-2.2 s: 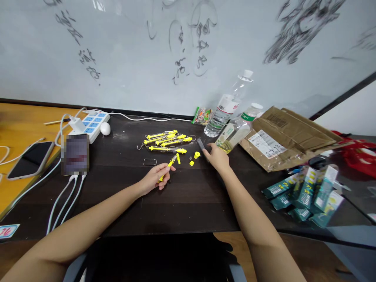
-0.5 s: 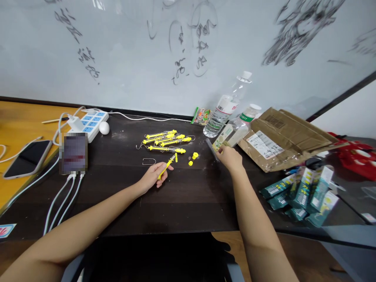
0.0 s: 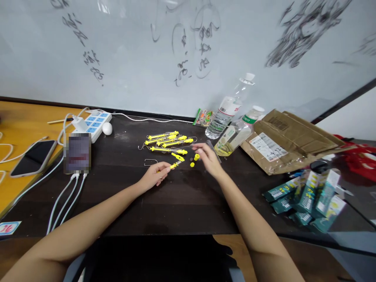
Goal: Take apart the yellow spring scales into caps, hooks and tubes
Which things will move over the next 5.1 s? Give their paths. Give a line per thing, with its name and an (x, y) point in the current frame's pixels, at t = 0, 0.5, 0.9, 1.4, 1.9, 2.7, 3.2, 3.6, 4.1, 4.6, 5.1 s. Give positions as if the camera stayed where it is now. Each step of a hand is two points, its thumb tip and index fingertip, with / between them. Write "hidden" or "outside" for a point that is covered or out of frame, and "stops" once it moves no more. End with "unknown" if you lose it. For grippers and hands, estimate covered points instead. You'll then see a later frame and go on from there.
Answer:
yellow rod with spring: (174, 165) (174, 168) (180, 165) (183, 161) (172, 169) (168, 172) (165, 170) (168, 169) (169, 177) stops
metal hook: hidden (164, 186) hidden hidden hidden hidden (177, 170) (176, 168) (177, 179) (173, 165) (174, 169)
yellow ring cap: (161, 177) (162, 177) (167, 177) (171, 171) (170, 170) (166, 163) (171, 168) (164, 170) (166, 177) (164, 173) hidden
left hand: (171, 168)/(173, 170) (170, 166)/(175, 168) (173, 172)/(176, 172) (172, 171)/(175, 172) (171, 168)/(171, 173) (168, 167)/(169, 167) (168, 172)/(167, 170) (169, 172)/(172, 162) (171, 179)/(174, 167) (168, 175)/(173, 160) (169, 177)/(175, 165)
right hand: (199, 150)/(193, 147) (185, 158)/(185, 157) (191, 153)/(193, 154) (194, 152)/(198, 154) (177, 173)/(174, 168) (172, 172)/(173, 171) (170, 176)/(178, 179) (181, 162)/(183, 167) (174, 168)/(175, 178) (171, 175)/(173, 182) (171, 175)/(178, 185)

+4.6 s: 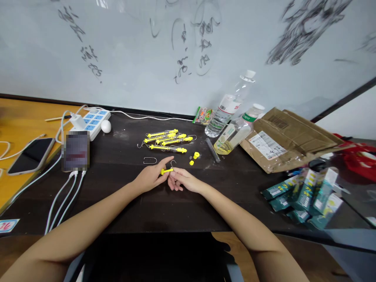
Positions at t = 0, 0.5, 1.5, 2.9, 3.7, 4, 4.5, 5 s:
left hand: (168, 174)/(172, 158) (168, 175)/(175, 163) (168, 175)/(173, 165) (168, 171)/(168, 169) (168, 170)/(165, 171) stops
right hand: (170, 173)/(172, 180) (170, 173)/(177, 183) (171, 174)/(180, 185) (170, 169)/(179, 182) (171, 170)/(178, 180) stops

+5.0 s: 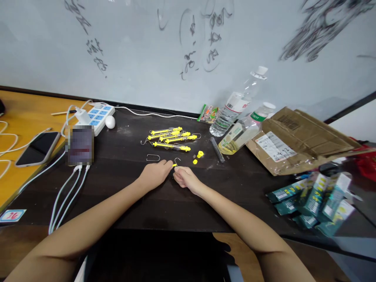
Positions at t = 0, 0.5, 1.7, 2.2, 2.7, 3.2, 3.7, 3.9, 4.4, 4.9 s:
yellow rod with spring: (174, 165) (176, 166) (178, 178) (168, 166) (177, 167) (174, 163) (165, 160) (174, 158) (181, 168) (204, 155)
metal hook: (177, 161) (176, 161) (157, 157) (153, 160) stops
yellow ring cap: hidden hidden hidden hidden (172, 167) (189, 159) (201, 161) stops
left hand: (170, 168)/(168, 169) (170, 168)/(167, 169) (176, 181)/(176, 180) (165, 171)/(175, 166) (171, 170)/(171, 162) (168, 165)/(169, 159) (163, 154)/(163, 152) (168, 161)/(170, 157) (173, 170)/(172, 163) (168, 157)/(173, 156)
right hand: (174, 168)/(181, 177) (175, 171)/(181, 179) (157, 159)/(161, 160) (176, 166)/(173, 163) (174, 174)/(171, 162) (188, 162)/(188, 159) (201, 160)/(206, 160) (201, 151)/(203, 155) (183, 167)/(189, 174) (205, 145)/(209, 157)

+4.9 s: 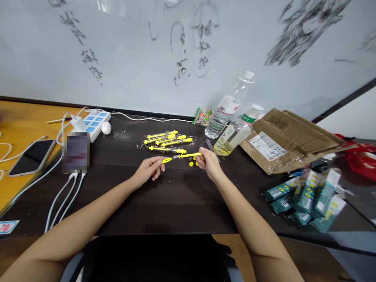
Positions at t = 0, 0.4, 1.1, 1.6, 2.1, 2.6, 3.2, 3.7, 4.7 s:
yellow rod with spring: (182, 157) (209, 140) (209, 150) (215, 148) stops
yellow spring scale: (167, 150) (167, 150) (167, 150) (167, 150) (168, 149) (170, 144) (156, 176) (156, 177) (154, 175)
left hand: (164, 161)/(169, 160) (163, 163)/(167, 162) (165, 170)/(171, 168) (172, 169)/(176, 162) (180, 150)/(181, 149) (184, 145)/(188, 138) (172, 174)/(172, 170) (176, 178)/(171, 173) (172, 174)/(172, 172)
right hand: (199, 148)/(204, 159) (220, 141)/(219, 147) (209, 156)/(212, 156) (202, 152)/(204, 155) (199, 153)/(200, 156) (197, 153)/(198, 157) (177, 166)/(180, 174) (177, 166)/(180, 176) (177, 169)/(179, 175)

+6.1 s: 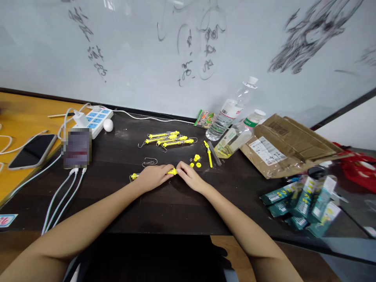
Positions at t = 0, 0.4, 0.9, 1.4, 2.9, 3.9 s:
right hand: (177, 169)/(180, 175) (176, 169)/(178, 175) (175, 176)/(176, 175) (176, 170)/(179, 175) (177, 169)/(178, 176) (179, 153)/(179, 156)

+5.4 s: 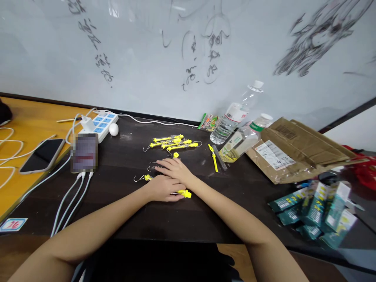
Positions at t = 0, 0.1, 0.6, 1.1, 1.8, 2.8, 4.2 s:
yellow spring scale: (167, 186) (167, 187) (166, 183) (160, 174) stops
left hand: (183, 197)/(184, 190) (182, 198)/(183, 191) (180, 191)/(181, 185) (176, 177)/(175, 173) (178, 177)/(175, 174) (176, 179)/(176, 176) (176, 177)/(176, 172)
right hand: (165, 174)/(157, 170) (161, 174)/(152, 171) (178, 158)/(171, 150) (185, 155)/(179, 153) (182, 174)/(184, 178) (181, 179)/(181, 177) (182, 178)/(183, 174)

